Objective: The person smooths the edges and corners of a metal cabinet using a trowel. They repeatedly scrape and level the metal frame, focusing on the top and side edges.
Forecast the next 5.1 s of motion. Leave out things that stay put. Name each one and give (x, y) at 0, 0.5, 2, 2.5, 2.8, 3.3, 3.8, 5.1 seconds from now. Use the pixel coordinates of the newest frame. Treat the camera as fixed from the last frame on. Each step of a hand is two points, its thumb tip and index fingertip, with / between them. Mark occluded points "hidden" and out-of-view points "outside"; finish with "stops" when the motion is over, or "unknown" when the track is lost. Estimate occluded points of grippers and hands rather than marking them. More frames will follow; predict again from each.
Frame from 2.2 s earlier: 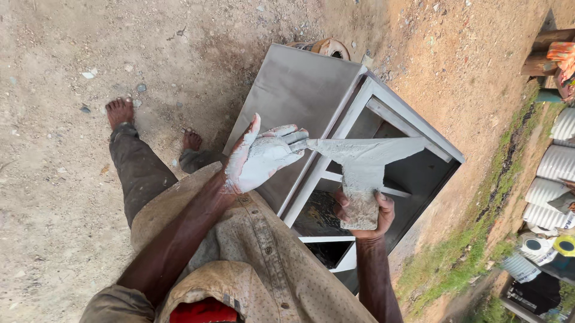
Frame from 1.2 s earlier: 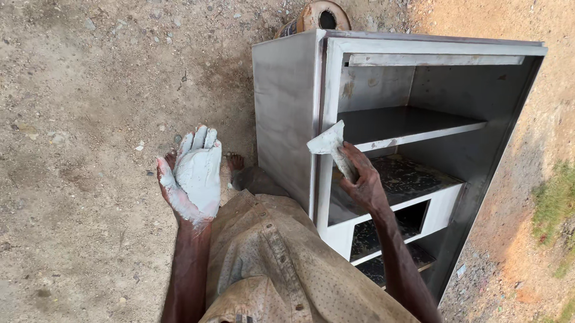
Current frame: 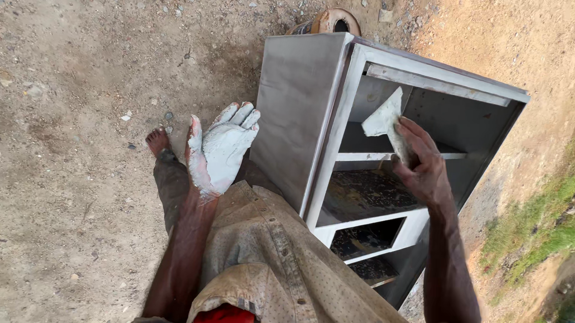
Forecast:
T-shaped putty trowel: (391, 126) (380, 84) (260, 159) (332, 148) (300, 169) (341, 215) (361, 175) (321, 33)
lump of pale grey putty: (226, 150) (208, 172) (249, 127) (213, 116) (207, 130) (181, 48) outside outside
left hand: (189, 116)/(237, 103) (171, 151)/(208, 131) (215, 99)/(261, 89) (168, 71)/(226, 59) (172, 74)/(245, 87) outside/(228, 21) outside outside
right hand: (390, 159)/(395, 126) (413, 103)/(387, 91) (279, 202)/(272, 168) (331, 183)/(329, 150) (310, 198)/(296, 176) (331, 231)/(335, 213) (344, 162)/(354, 180) outside/(315, 35)

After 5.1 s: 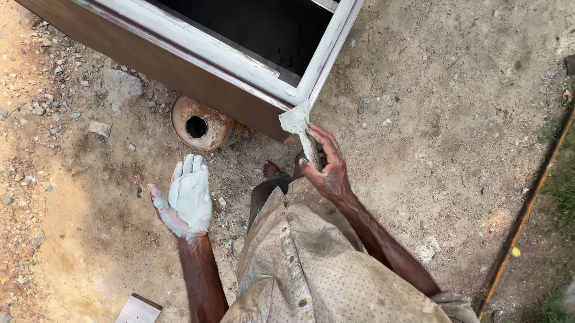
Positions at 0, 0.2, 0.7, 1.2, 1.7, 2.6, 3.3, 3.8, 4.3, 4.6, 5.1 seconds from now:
T-shaped putty trowel: (301, 130) (311, 94) outside (340, 62) (305, 164) (277, 129) (263, 104) (256, 192) (225, 178) (249, 128) (170, 46)
lump of pale grey putty: (191, 197) (194, 187) (225, 132) (256, 85) (226, 176) (172, 149) (120, 127) (172, 146) (166, 127) (142, 121) (122, 133)
left hand: (147, 188)/(182, 158) (148, 175)/(183, 149) (178, 116)/(210, 89) (193, 56)/(259, 9) (187, 144)/(232, 127) (135, 121)/(180, 109) (85, 91)/(139, 90) (162, 102)/(212, 125) (127, 85)/(196, 85) (109, 81)/(167, 83) (84, 101)/(139, 99)
right hand: (301, 162)/(311, 130) (309, 128)/(321, 97) (376, 21)/outside (365, 83)/(330, 49) (303, 204)/(290, 172) (264, 170)/(284, 133) (243, 132)/(269, 106) (249, 238)/(262, 187) (210, 220)/(226, 179) (241, 173)/(257, 131) (190, 97)/(181, 45)

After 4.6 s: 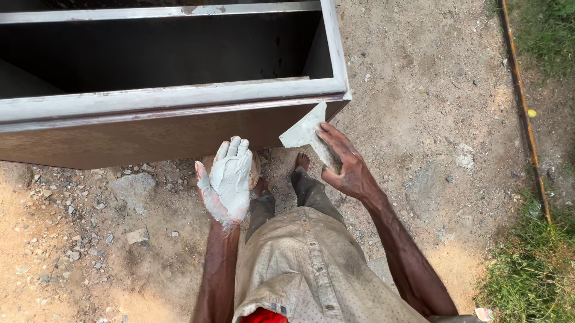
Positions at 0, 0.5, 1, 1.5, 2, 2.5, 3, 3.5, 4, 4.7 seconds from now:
T-shaped putty trowel: (311, 134) (213, 110) (372, 98) (391, 192) (378, 186) (404, 159) (411, 130) (463, 88) (426, 68) (451, 20)
lump of pale grey putty: (231, 181) (214, 204) (241, 177) (305, 176) (310, 181) (361, 151) (376, 128) (400, 83) (407, 81) (417, 78)
left hand: (194, 164)/(227, 140) (176, 195)/(205, 170) (207, 160)/(238, 138) (279, 143)/(321, 138) (304, 151)/(320, 151) (352, 121)/(361, 118) (372, 106)/(380, 102) (397, 63)/(404, 57) (367, 72)/(384, 45) (375, 87)/(392, 42)
right hand: (327, 173)/(319, 132) (250, 140)/(220, 104) (376, 133)/(369, 96) (398, 214)/(386, 193) (387, 202)/(378, 183) (422, 175)/(398, 157) (437, 146)/(406, 126) (509, 94)/(456, 93) (459, 97)/(445, 68) (485, 21)/(441, 23)

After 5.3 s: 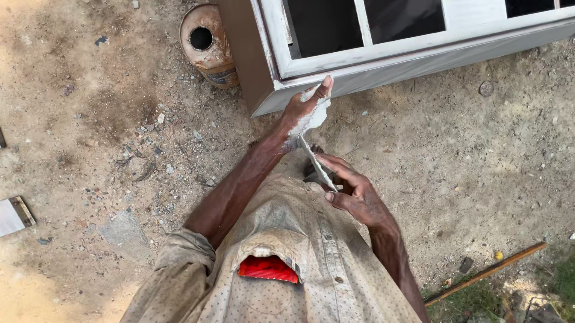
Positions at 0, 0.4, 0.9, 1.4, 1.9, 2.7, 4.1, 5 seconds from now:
T-shaped putty trowel: (315, 163) (406, 87) (351, 7) (305, 0) (292, 6) (297, 9) (287, 14) outside
lump of pale grey putty: (315, 115) (259, 164) (270, 183) (361, 188) (387, 182) (388, 176) (383, 172) (383, 171)
left hand: (328, 86)/(324, 102) (230, 146)/(250, 130) (235, 190)/(243, 162) (339, 215)/(326, 190) (374, 212)/(355, 187) (374, 204)/(357, 184) (375, 199)/(363, 185) (375, 197)/(364, 184)
right hand: (329, 195)/(327, 161) (427, 124)/(399, 91) (404, 9)/(356, 3) outside outside/(299, 3) outside outside/(292, 5) outside

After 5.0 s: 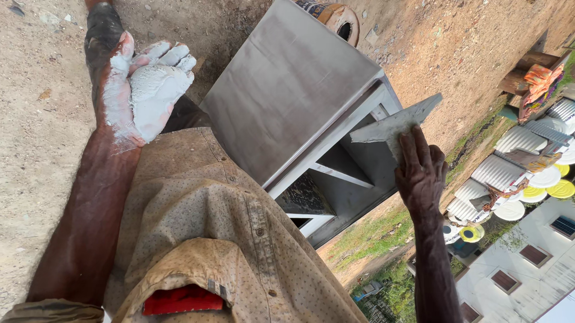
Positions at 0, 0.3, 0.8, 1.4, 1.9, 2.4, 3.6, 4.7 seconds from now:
T-shaped putty trowel: (399, 127) (368, 128) (364, 124) (376, 177) (285, 156) (353, 157) (375, 133) (297, 175)
lump of pale grey putty: (157, 96) (152, 99) (146, 101) (265, 134) (287, 124) (222, 90) (191, 102) (275, 96)
left hand: (109, 47)/(144, 50) (109, 44)/(152, 52) (104, 49)/(151, 53) (265, 84)/(300, 102) (273, 76)/(318, 74) (186, 31)/(243, 29) (148, 53)/(198, 42) (276, 15)/(321, 41)
right hand: (402, 165)/(400, 138) (381, 158)/(374, 135) (379, 154)/(370, 132) (383, 209)/(373, 180) (268, 193)/(288, 161) (345, 191)/(356, 165) (392, 161)/(376, 143) (279, 208)/(301, 179)

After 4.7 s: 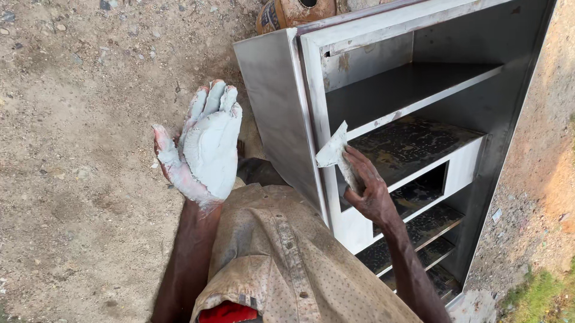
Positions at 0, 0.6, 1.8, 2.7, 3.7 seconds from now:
T-shaped putty trowel: (338, 153) (326, 73) (334, 64) (260, 5) (307, 139)
lump of pale grey putty: (213, 151) (178, 177) (344, 22) outside outside
left hand: (157, 127)/(207, 92) (123, 166)/(163, 128) outside/(391, 39) outside outside/(380, 6)
right hand: (347, 190)/(343, 154) (353, 112)/(335, 72) (286, 104)/(333, 78) outside/(262, 13) (281, 119)/(299, 147)

